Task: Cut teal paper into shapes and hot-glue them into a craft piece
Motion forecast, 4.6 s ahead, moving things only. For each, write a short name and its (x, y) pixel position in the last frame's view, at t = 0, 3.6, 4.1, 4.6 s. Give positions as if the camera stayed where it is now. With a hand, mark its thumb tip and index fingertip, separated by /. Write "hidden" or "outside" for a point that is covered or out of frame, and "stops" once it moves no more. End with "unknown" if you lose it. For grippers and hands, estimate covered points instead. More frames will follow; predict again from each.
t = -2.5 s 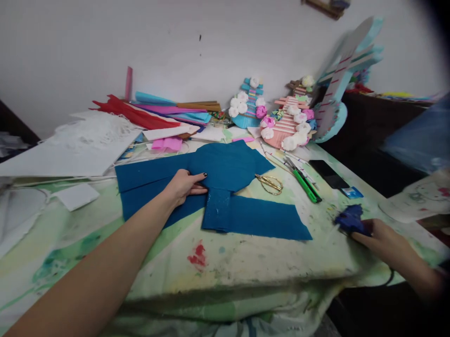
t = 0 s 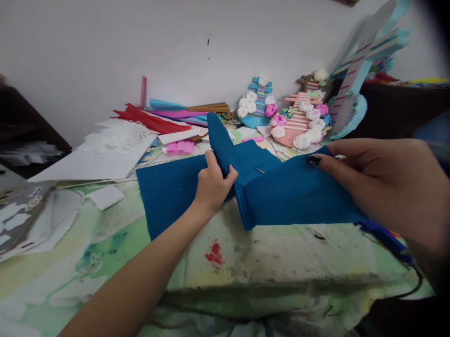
round teal craft piece with paper-wrapped neck: (226, 154) (255, 172) (251, 180) (256, 185)
right hand: (319, 157)/(324, 171) (232, 257)/(234, 248) (214, 260)/(212, 251) (208, 256)/(210, 252)

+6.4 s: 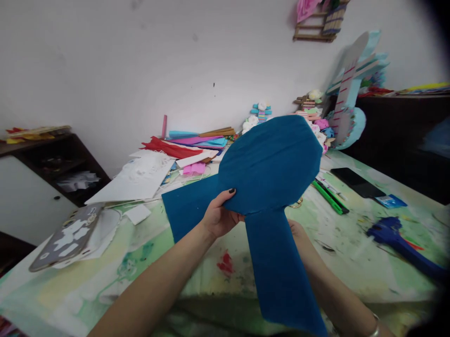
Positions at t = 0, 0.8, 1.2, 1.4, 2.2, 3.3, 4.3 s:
round teal craft piece with paper-wrapped neck: (270, 168) (265, 177) (259, 182) (258, 184) (254, 190) (250, 197) (260, 202)
left hand: (235, 190)/(248, 189) (237, 195)/(242, 187) (240, 195)/(243, 185) (239, 197)/(242, 193) (242, 198)/(243, 196) (241, 219)/(235, 220) (275, 240)/(257, 226)
right hand: (268, 220)/(269, 231) (291, 215)/(293, 223) (297, 215)/(298, 223) (297, 214)/(297, 222) (291, 218)/(289, 219) (291, 225)/(294, 219) (295, 235)/(296, 224)

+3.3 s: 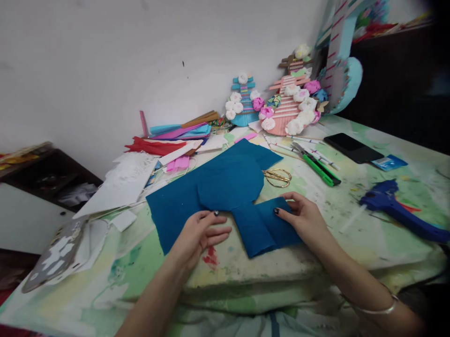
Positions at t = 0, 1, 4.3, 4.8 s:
round teal craft piece with paper-wrapped neck: (231, 185) (238, 190) (213, 236) (213, 235)
left hand: (220, 211)/(217, 212) (257, 227)/(240, 215) (251, 197)/(253, 171) (246, 172)/(245, 177)
right hand: (274, 209)/(279, 201) (275, 220)/(279, 207) unknown

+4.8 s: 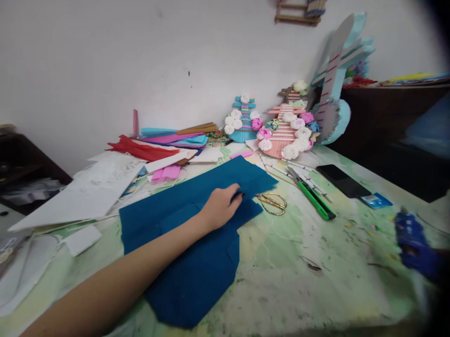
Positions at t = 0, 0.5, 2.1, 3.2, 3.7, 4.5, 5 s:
round teal craft piece with paper-wrapped neck: (195, 271) (194, 267) (198, 258) (196, 257) stops
blue hot glue gun: hidden (317, 201) (253, 199) (266, 193) (268, 192) (273, 191) (266, 194)
left hand: (242, 195)/(240, 200) (229, 183)/(224, 185) (224, 185)/(227, 188) (224, 185)/(224, 189) (225, 184)/(222, 189) (224, 185)/(220, 189) (224, 185)/(224, 189)

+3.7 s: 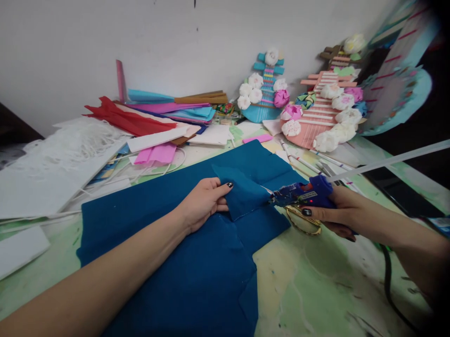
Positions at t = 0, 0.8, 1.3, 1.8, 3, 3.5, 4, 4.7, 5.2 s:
round teal craft piece with paper-wrapped neck: (188, 295) (188, 294) (189, 294) (189, 292) (187, 304) (183, 312) (178, 328) (183, 295) (183, 295)
blue hot glue gun: (299, 200) (304, 198) (294, 202) (302, 197) hidden hidden hidden outside outside
left hand: (240, 184)/(235, 192) (238, 185)/(232, 192) (237, 185)/(238, 191) (239, 185)/(236, 192) (247, 187)/(231, 197) (260, 250)/(275, 254) (297, 298)/(297, 275) (268, 271)/(272, 219) (294, 267)/(287, 208)

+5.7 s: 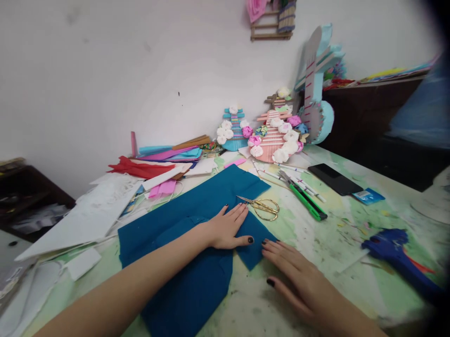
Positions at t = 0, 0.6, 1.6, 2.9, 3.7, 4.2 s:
round teal craft piece with paper-wrapped neck: (186, 279) (186, 279) (186, 279) (186, 279) (186, 279) (188, 270)
gold scissors: (262, 207) (262, 207) (262, 207) (276, 212) (284, 216) (284, 216)
large teal paper sheet: (190, 205) (190, 205) (190, 205) (190, 205) (199, 203) (197, 199)
left hand: (255, 241)/(250, 211) (240, 232)/(237, 215) (232, 224)/(233, 221) (230, 219)/(234, 220) (178, 200)/(173, 201) (174, 196)/(172, 193)
right hand: (275, 279)/(261, 256) (247, 208)/(232, 205) (242, 219)/(235, 212) (287, 217)/(283, 215) (244, 219)/(240, 217) (197, 323)/(178, 280)

